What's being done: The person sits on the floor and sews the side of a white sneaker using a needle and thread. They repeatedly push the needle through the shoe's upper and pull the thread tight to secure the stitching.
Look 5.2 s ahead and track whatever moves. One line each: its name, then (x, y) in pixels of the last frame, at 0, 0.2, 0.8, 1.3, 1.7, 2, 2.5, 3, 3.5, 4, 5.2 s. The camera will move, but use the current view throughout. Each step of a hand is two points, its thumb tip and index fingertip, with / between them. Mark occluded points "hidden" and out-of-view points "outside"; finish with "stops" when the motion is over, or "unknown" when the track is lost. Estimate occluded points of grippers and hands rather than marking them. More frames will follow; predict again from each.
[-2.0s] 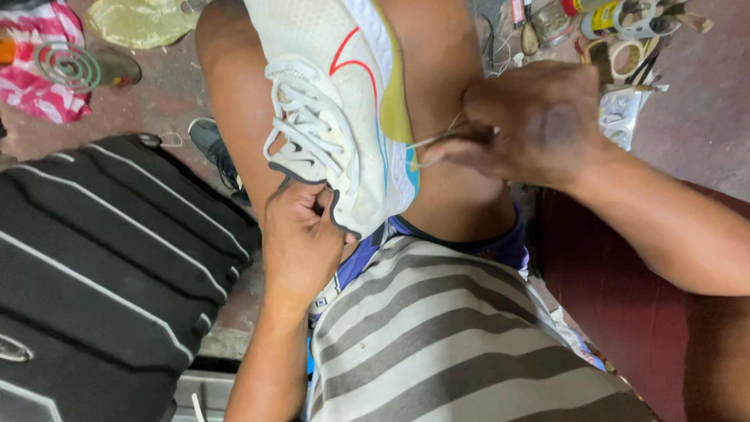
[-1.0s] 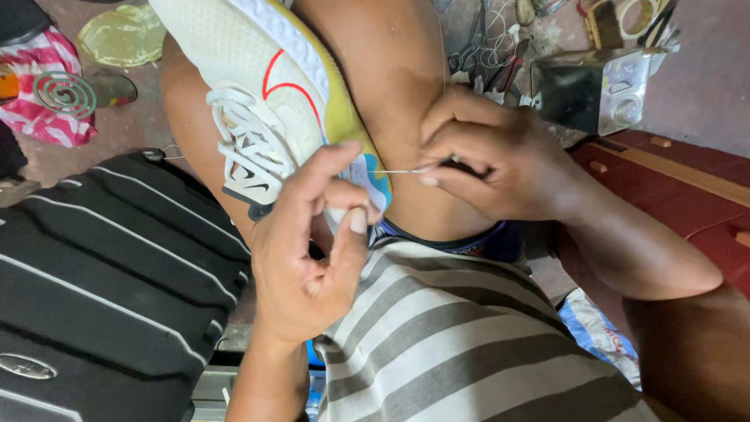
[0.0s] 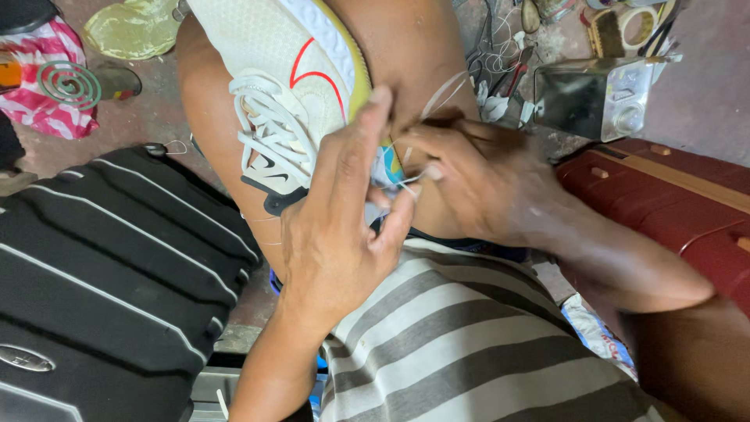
white sneaker with red swoosh: (295, 103) (306, 111) (285, 121) (311, 118) (310, 108) (306, 112) (298, 108) (299, 116) (314, 107) (302, 107) (308, 94)
brass-handled sewing awl: (462, 150) (459, 147) (407, 152) (455, 153) (463, 161) (466, 150) (472, 133) (479, 114) (425, 146) (399, 145) (414, 143)
white sewing thread: (412, 178) (409, 152) (380, 153) (403, 155) (406, 155) (408, 148) (412, 137) (417, 124) (451, 89) stops
left hand: (395, 197)/(363, 108) (278, 234)/(236, 200) (210, 262)/(207, 271) (321, 216)/(308, 209) (301, 228)/(290, 261) (314, 222)/(308, 205) (330, 223)/(318, 242) (362, 202)/(334, 186) (357, 195)/(358, 179) (358, 193)/(357, 189) (360, 195)/(357, 191)
right hand: (440, 168)/(420, 130) (436, 171)/(420, 117) (362, 198)/(372, 110) (413, 208)/(409, 91) (427, 172)/(443, 164) (378, 152)/(391, 172) (368, 110)/(382, 131) (487, 61)/(479, 78) (397, 167)/(411, 148) (385, 171)/(394, 145) (435, 160)/(407, 143)

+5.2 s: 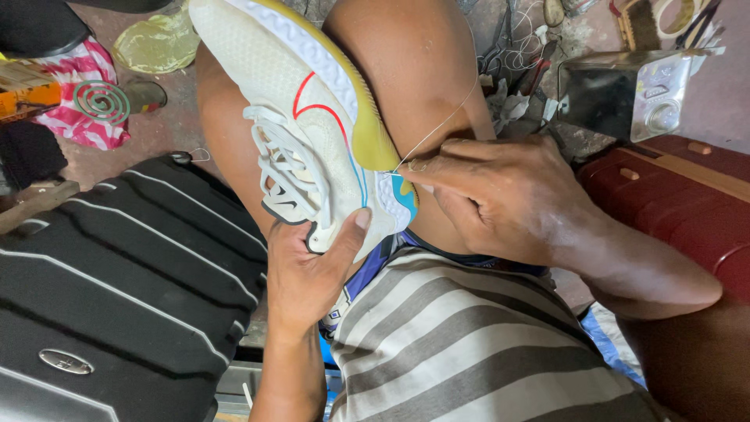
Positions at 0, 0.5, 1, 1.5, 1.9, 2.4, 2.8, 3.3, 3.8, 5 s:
white sneaker with red swoosh: (305, 123) (313, 125) (303, 150) (336, 142) (333, 152) (326, 144) (321, 136) (320, 131) (297, 145) (300, 141)
brass-handled sewing awl: (416, 168) (420, 174) (424, 180) (448, 175) (444, 186) (432, 186) (395, 192) (452, 157) (502, 175) hidden
white sewing thread: (436, 131) (436, 131) (259, 283) (294, 311) (336, 260) (395, 191) (446, 129) (415, 170) (419, 197) (422, 162)
left hand: (363, 217)/(360, 212) (371, 216)/(366, 204) (229, 281)/(225, 275) (295, 299)/(296, 299) (332, 240)/(342, 232) (347, 221)/(360, 201) (337, 226)/(354, 218) (334, 218)/(343, 221) (411, 239)/(396, 222) (425, 227)/(371, 135)
right hand: (438, 185)/(408, 168) (406, 179)/(404, 166) (396, 190)/(398, 175) (426, 184)/(418, 173) (413, 205)/(412, 187) (411, 203)/(414, 183) (400, 207)/(422, 190) (417, 175)/(479, 149) (452, 185)/(497, 170) (611, 15)/outside

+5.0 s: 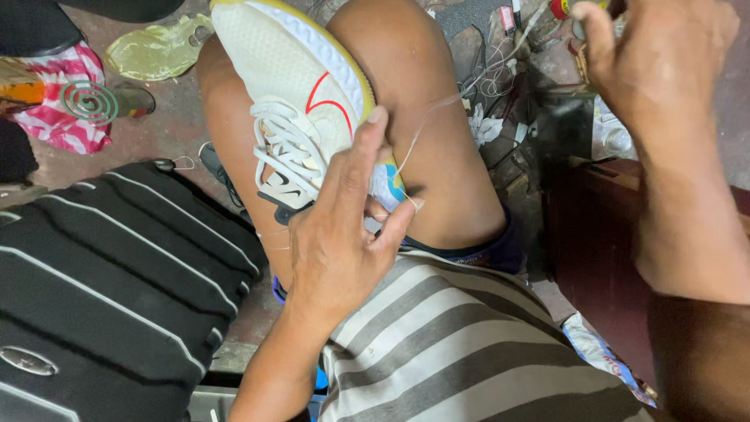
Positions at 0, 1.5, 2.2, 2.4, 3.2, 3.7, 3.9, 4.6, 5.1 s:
white sneaker with red swoosh: (302, 117) (334, 126) (324, 128) (321, 120) (312, 122) (313, 125) (314, 123) (311, 128) (316, 129)
brass-handled sewing awl: hidden (428, 164) (425, 160) (421, 167) (442, 172) (390, 176) (390, 171) (418, 159) (421, 152)
white sewing thread: (412, 147) (403, 168) (395, 165) (398, 166) (407, 169) (407, 99) (410, 98) hidden hidden
left hand: (413, 208)/(368, 112) (326, 214)/(309, 209) (320, 255)/(311, 230) (330, 230)/(330, 210) (333, 220)/(320, 211) (352, 223)/(337, 225) (346, 221)/(335, 213) (356, 205)/(352, 186) (360, 208)/(356, 189)
right hand: (573, 30)/(588, 14) (387, 203)/(402, 122) (385, 202)/(400, 120) (381, 207)/(392, 119) (412, 180)/(425, 170) (356, 173)/(370, 177) (358, 168)/(372, 172) (428, 180)/(410, 159) (422, 177)/(400, 154)

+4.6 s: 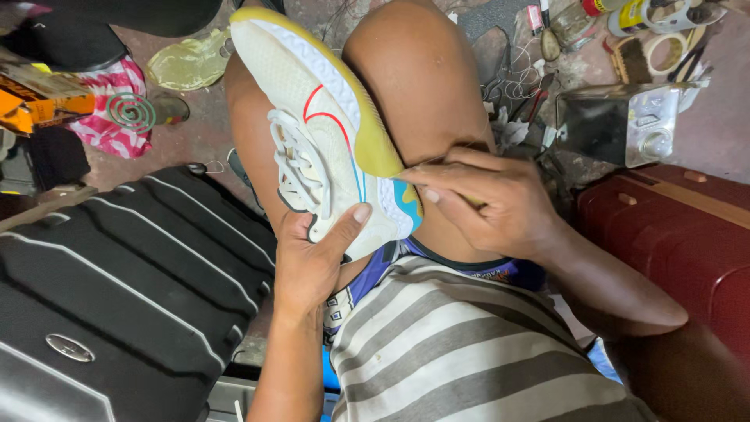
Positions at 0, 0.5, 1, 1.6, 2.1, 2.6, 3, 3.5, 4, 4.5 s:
white sneaker with red swoosh: (322, 138) (327, 139) (328, 134) (326, 144) (327, 151) (338, 144) (336, 150) (330, 147) (329, 149) (338, 147)
brass-handled sewing awl: (424, 169) (426, 162) (411, 163) (423, 172) (434, 180) (439, 179) (428, 184) (404, 185) (401, 189) (419, 183)
white sewing thread: hidden hidden hidden hidden (290, 261) (299, 283) hidden hidden hidden (413, 184)
left hand: (364, 213)/(361, 194) (368, 216)/(366, 197) (377, 215)/(371, 204) (374, 218)/(368, 209) (234, 287)/(226, 273) (254, 309)/(271, 311) (337, 229)/(349, 237) (360, 216)/(370, 212) (352, 228)/(357, 225) (347, 225)/(349, 238)
right hand: (434, 189)/(415, 169) (427, 187)/(405, 164) (431, 190)/(412, 174) (392, 187)/(405, 171) (403, 189)/(410, 177) (413, 186)/(414, 179) (409, 201)/(409, 187) (407, 196)/(413, 180) (405, 205)/(433, 186) (409, 202)/(450, 178)

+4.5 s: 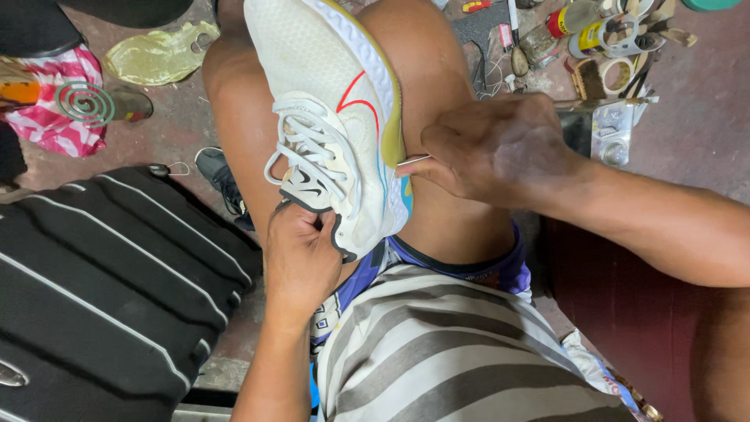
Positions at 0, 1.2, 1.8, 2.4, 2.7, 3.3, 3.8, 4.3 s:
white sneaker with red swoosh: (335, 123) (328, 130) (325, 111) (334, 99) (328, 99) (323, 112) (330, 105) (325, 102)
brass-handled sewing awl: (420, 159) (445, 156) (450, 160) (503, 185) (532, 199) (524, 174) (507, 171) (495, 168)
white sewing thread: (412, 162) (415, 167) (434, 160) (411, 161) (445, 188) (430, 184) (454, 111) (439, 128)
left hand: (342, 204)/(343, 218) (331, 223)/(335, 210) (425, 180)/(415, 159) (380, 173)/(375, 152) (403, 191)/(423, 136) (415, 206)/(405, 119) (428, 207)/(392, 104) (424, 194)/(376, 91)
right hand: (409, 178)/(450, 154) (439, 166)/(464, 142) (448, 163)/(476, 151) (422, 189)/(435, 153) (472, 208)/(478, 201) (455, 181)/(461, 166) (564, 47)/(568, 54) (503, 167)/(494, 127)

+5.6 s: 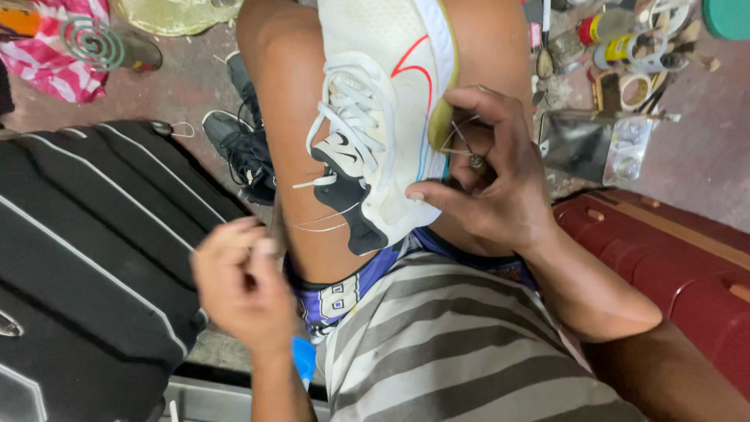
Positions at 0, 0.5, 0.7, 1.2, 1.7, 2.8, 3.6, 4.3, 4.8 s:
white sneaker with red swoosh: (382, 100) (367, 107) (371, 96) (369, 112) (391, 106) (374, 109) (374, 105) (376, 106) (394, 121)
brass-handled sewing awl: (473, 159) (512, 170) (478, 150) (511, 115) (509, 140) (600, 114) (474, 155) (464, 152) (489, 166)
white sewing thread: (326, 220) (453, 143) (466, 156) (489, 56) (473, 73) (497, 130) (526, 102) (526, 102) hidden
left hand: (272, 247)/(269, 240) (357, 210)/(343, 224) (351, 205)/(335, 241) (356, 212)/(345, 222) (303, 243)/(327, 256) (312, 252)/(299, 230) (393, 180)/(390, 152) (409, 183)/(388, 145) (378, 235)/(356, 197)
right hand: (412, 193)/(455, 97) (451, 222)/(474, 109) (445, 192)/(472, 143) (487, 135)/(489, 151) (466, 139)/(469, 152) (631, 72)/(588, 88) (488, 161)/(473, 142) (489, 178)/(467, 147) (461, 165)/(469, 154)

